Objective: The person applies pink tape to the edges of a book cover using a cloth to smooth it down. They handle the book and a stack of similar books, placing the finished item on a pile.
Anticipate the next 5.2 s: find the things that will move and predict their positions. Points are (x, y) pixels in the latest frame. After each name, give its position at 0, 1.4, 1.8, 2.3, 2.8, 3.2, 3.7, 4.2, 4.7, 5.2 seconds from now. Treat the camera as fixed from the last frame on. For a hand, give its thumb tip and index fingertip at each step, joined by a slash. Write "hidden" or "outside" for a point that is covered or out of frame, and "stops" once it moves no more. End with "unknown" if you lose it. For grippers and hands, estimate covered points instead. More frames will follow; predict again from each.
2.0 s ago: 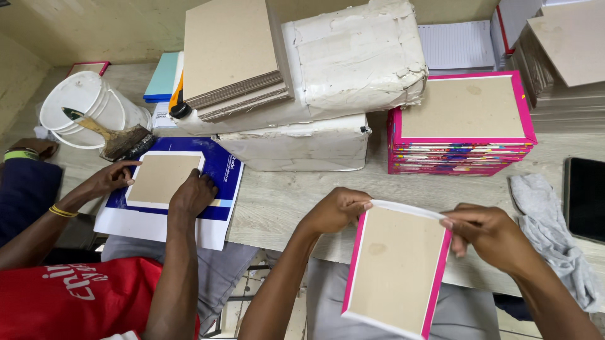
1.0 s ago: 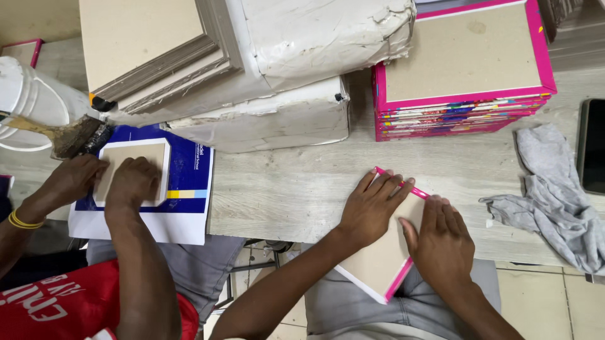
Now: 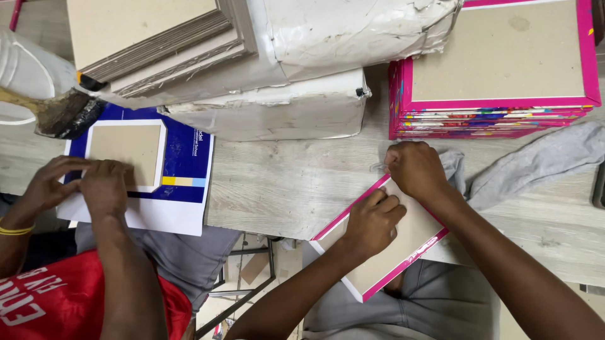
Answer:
pink-edged cardboard book cover: (380, 238) (409, 267) (458, 286) (442, 304) (414, 294) (412, 267) (405, 303) (401, 316) (394, 266) (404, 248)
grey cloth: (510, 170) (577, 212) stops
left hand: (395, 215)/(400, 215) (336, 244)/(338, 255) (406, 259)/(396, 243) (416, 248)/(412, 254) (320, 226)/(380, 238) (363, 242)/(369, 258) (407, 264)/(400, 269) (397, 249)/(403, 265) (354, 204)/(339, 229) (383, 189)/(360, 194)
right hand: (394, 164)/(391, 169) (349, 246)/(355, 250) (407, 240)/(403, 245) (420, 247)/(423, 264) (463, 240)/(450, 242) (484, 249)/(469, 247) (421, 260)/(417, 262) (426, 266)/(406, 254) (468, 221)/(469, 256) (444, 193)/(437, 200)

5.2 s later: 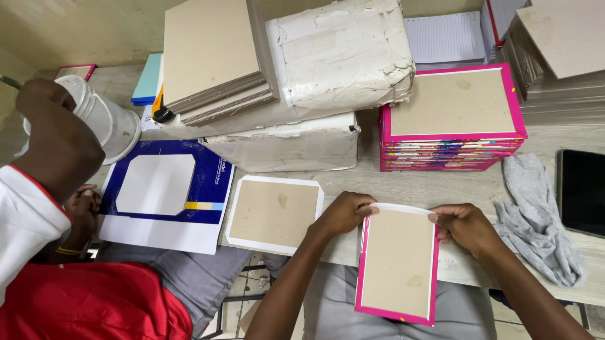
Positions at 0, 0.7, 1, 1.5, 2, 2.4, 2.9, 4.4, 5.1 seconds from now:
pink-edged cardboard book cover: (398, 263) (402, 259) (386, 263) (384, 263) (384, 269) (387, 265) (383, 262) (424, 221) (422, 239)
grey cloth: (534, 222) (534, 222) (534, 222) (487, 185) (476, 183) (479, 180) (496, 209) (470, 240) (470, 240)
left hand: (377, 209)/(357, 212) (406, 222)/(404, 195) (401, 233)/(408, 215) (381, 241)/(395, 227) (380, 241)/(396, 232) (383, 239)/(397, 232) (379, 239)/(394, 233) (393, 188)/(386, 206) (368, 219)/(394, 221)
right hand: (431, 215)/(426, 222) (416, 220)/(422, 204) (461, 256)/(447, 242) (425, 229)/(421, 235) (404, 214)/(396, 216) (407, 210)/(404, 219) (458, 262)/(454, 266) (467, 211)/(443, 216) (471, 245)/(443, 224)

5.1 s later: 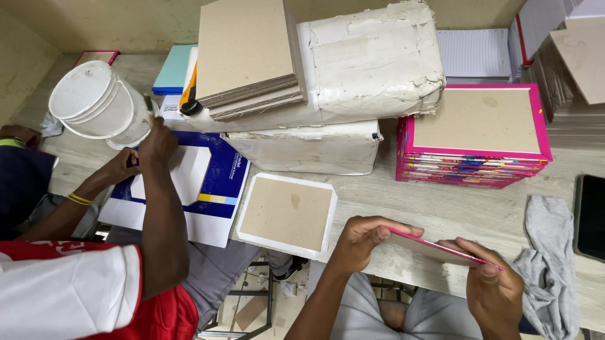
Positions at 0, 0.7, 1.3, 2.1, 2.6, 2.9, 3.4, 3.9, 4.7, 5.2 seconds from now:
pink-edged cardboard book cover: (437, 253) (483, 197) (475, 140) (476, 123) (474, 126) (479, 121) stops
cardboard book cover with white flaps: (286, 213) (286, 213) (286, 213) (286, 213) (286, 213) (286, 213) (287, 222) (354, 252) (409, 244) (401, 257)
left hand: (390, 228)/(414, 233) (400, 188)/(404, 171) (438, 179)/(409, 136) (422, 150)/(405, 126) (423, 163)/(402, 133) (312, 243)/(295, 239) (286, 238)/(269, 237) (332, 262)/(335, 255) (385, 201)/(388, 203) (417, 248)/(431, 227)
right hand: (490, 264)/(460, 241) (585, 252)/(560, 208) (508, 192)/(541, 149) (499, 161)/(548, 136) (516, 163)/(551, 140) (516, 222)/(518, 218) (501, 230)/(499, 226) (441, 252)/(442, 237) (444, 243)/(453, 218) (449, 272)/(460, 253)

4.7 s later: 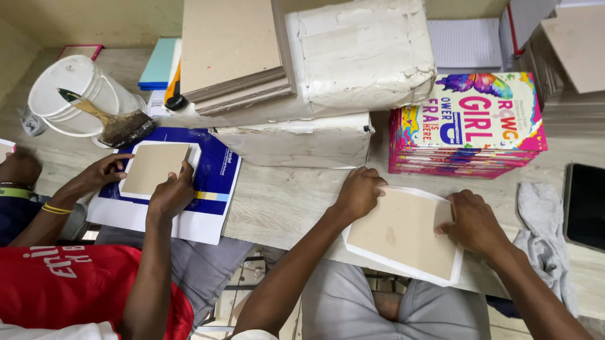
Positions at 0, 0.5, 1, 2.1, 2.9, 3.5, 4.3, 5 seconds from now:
cardboard book cover with white flaps: (405, 233) (400, 239) (398, 233) (394, 243) (392, 241) (392, 243) (403, 256) (404, 248)
grey cloth: (543, 236) (543, 236) (500, 149) (503, 194) (477, 178) (490, 203) (538, 217) (537, 231)
left hand: (380, 191)/(384, 193) (413, 237)/(427, 216) (406, 239)/(416, 223) (414, 238)/(403, 204) (410, 243)/(389, 220) (409, 241)/(394, 215) (385, 252)/(375, 261) (374, 257)/(374, 251)
right hand: (439, 231)/(448, 206) (444, 260)/(455, 241) (452, 241)/(445, 244) (436, 227)/(432, 234) (385, 198)/(377, 205) (399, 215)/(403, 220) (492, 248)/(480, 245) (420, 253)/(417, 241)

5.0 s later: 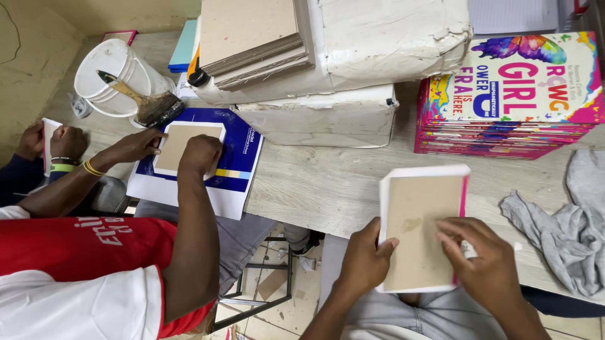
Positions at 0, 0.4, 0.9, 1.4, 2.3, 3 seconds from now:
cardboard book cover with white flaps: (423, 229) (434, 255) (434, 215) (418, 229) (420, 232) (415, 230)
grey cloth: (565, 227) (565, 227) (565, 227) (565, 227) (540, 177) (539, 193)
left hand: (393, 241)/(393, 235) (421, 223)/(422, 212) (418, 178)/(413, 158) (433, 232)/(459, 201) (429, 232)/(441, 228) (432, 227)/(431, 228)
right hand: (443, 238)/(439, 225) (454, 241)/(464, 227) (469, 216)/(482, 193) (441, 247)/(471, 228) (468, 227)/(468, 229) (475, 253)/(467, 251)

